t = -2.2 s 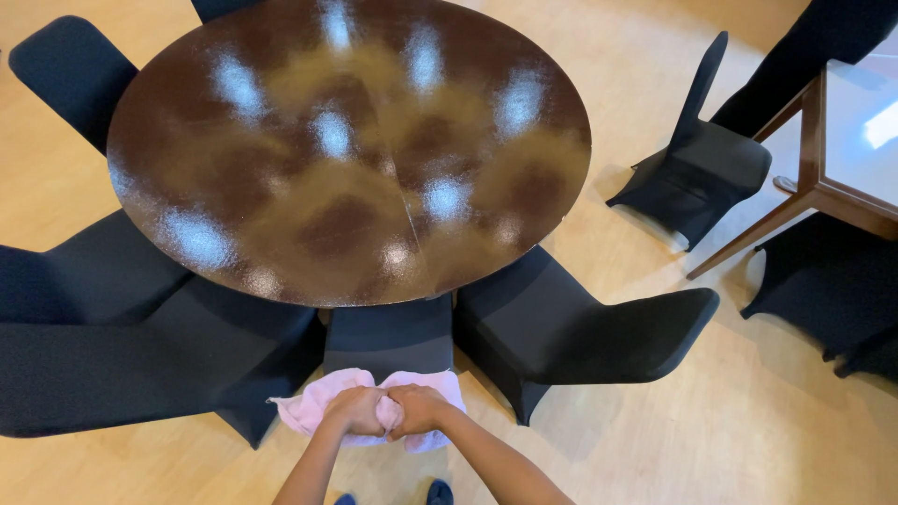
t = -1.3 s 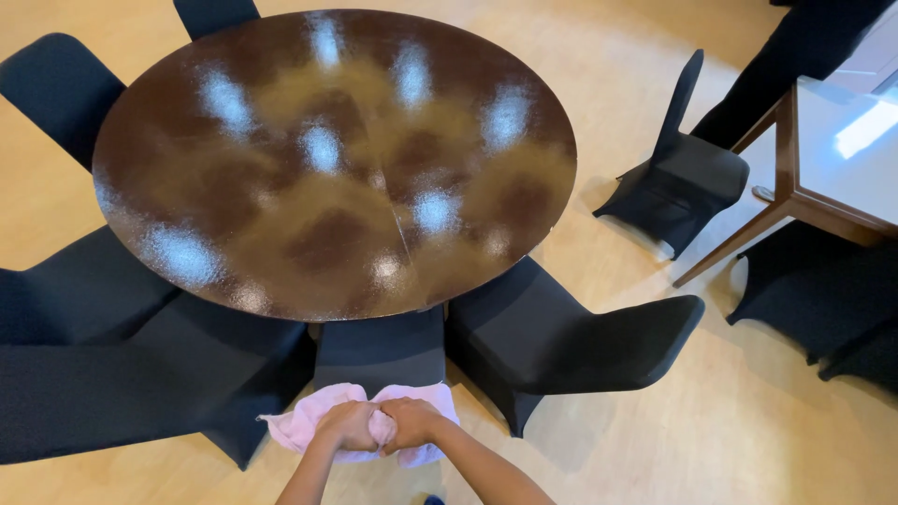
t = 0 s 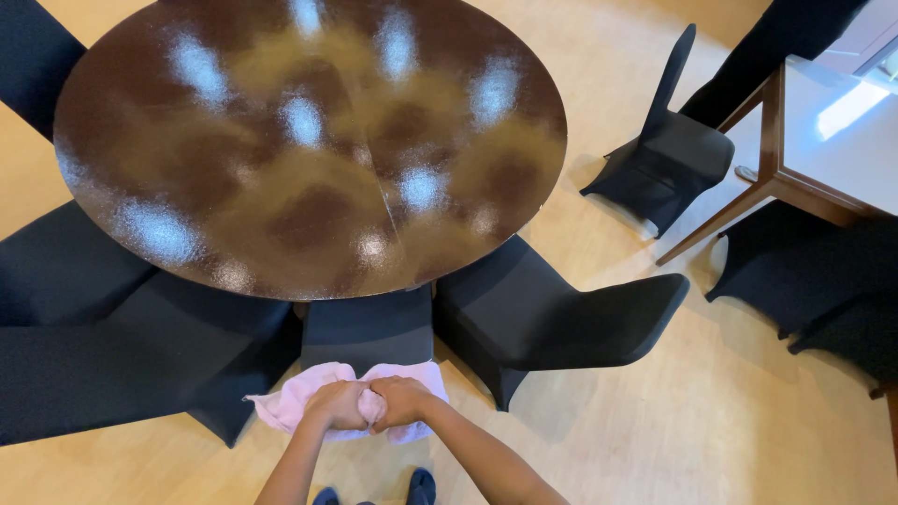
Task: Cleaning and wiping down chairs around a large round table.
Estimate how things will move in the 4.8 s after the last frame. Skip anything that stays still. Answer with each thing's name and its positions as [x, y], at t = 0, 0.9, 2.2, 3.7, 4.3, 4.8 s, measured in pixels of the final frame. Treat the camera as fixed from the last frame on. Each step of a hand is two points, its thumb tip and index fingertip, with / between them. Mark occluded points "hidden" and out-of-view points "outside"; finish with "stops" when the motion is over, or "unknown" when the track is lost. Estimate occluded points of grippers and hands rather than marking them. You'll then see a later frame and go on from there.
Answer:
pink cleaning cloth: [358, 400] [355, 401] [356, 401] [366, 386] [370, 386] [363, 427]
black covered chair: [368, 342] [368, 342] [368, 342] [368, 342] [368, 342] [357, 364]
left hand: [365, 432]/[371, 395] [364, 437]/[373, 395] [366, 440]/[374, 397] [371, 417]/[373, 377] [392, 400]/[387, 384] [372, 427]/[364, 388]
right hand: [374, 436]/[368, 392] [373, 438]/[366, 395] [373, 441]/[366, 395] [367, 415]/[368, 388] [387, 389]/[380, 385] [376, 429]/[376, 426]

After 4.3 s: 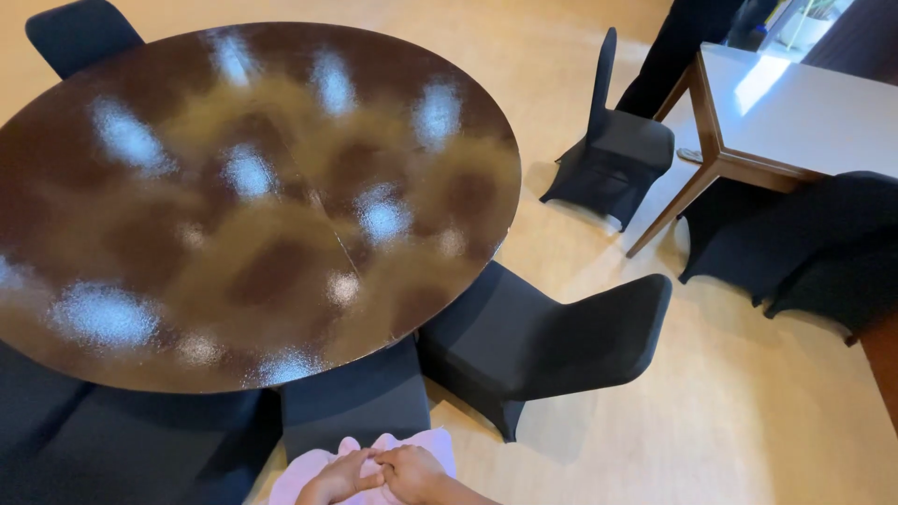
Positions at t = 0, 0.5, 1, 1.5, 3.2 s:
pink cleaning cloth: [365, 469] outside outside outside outside
black covered chair: [356, 415] [346, 447] [349, 488] outside outside
left hand: [393, 479]/[383, 457] outside/[358, 473] outside outside outside
right hand: [384, 471]/[375, 466] outside outside outside outside

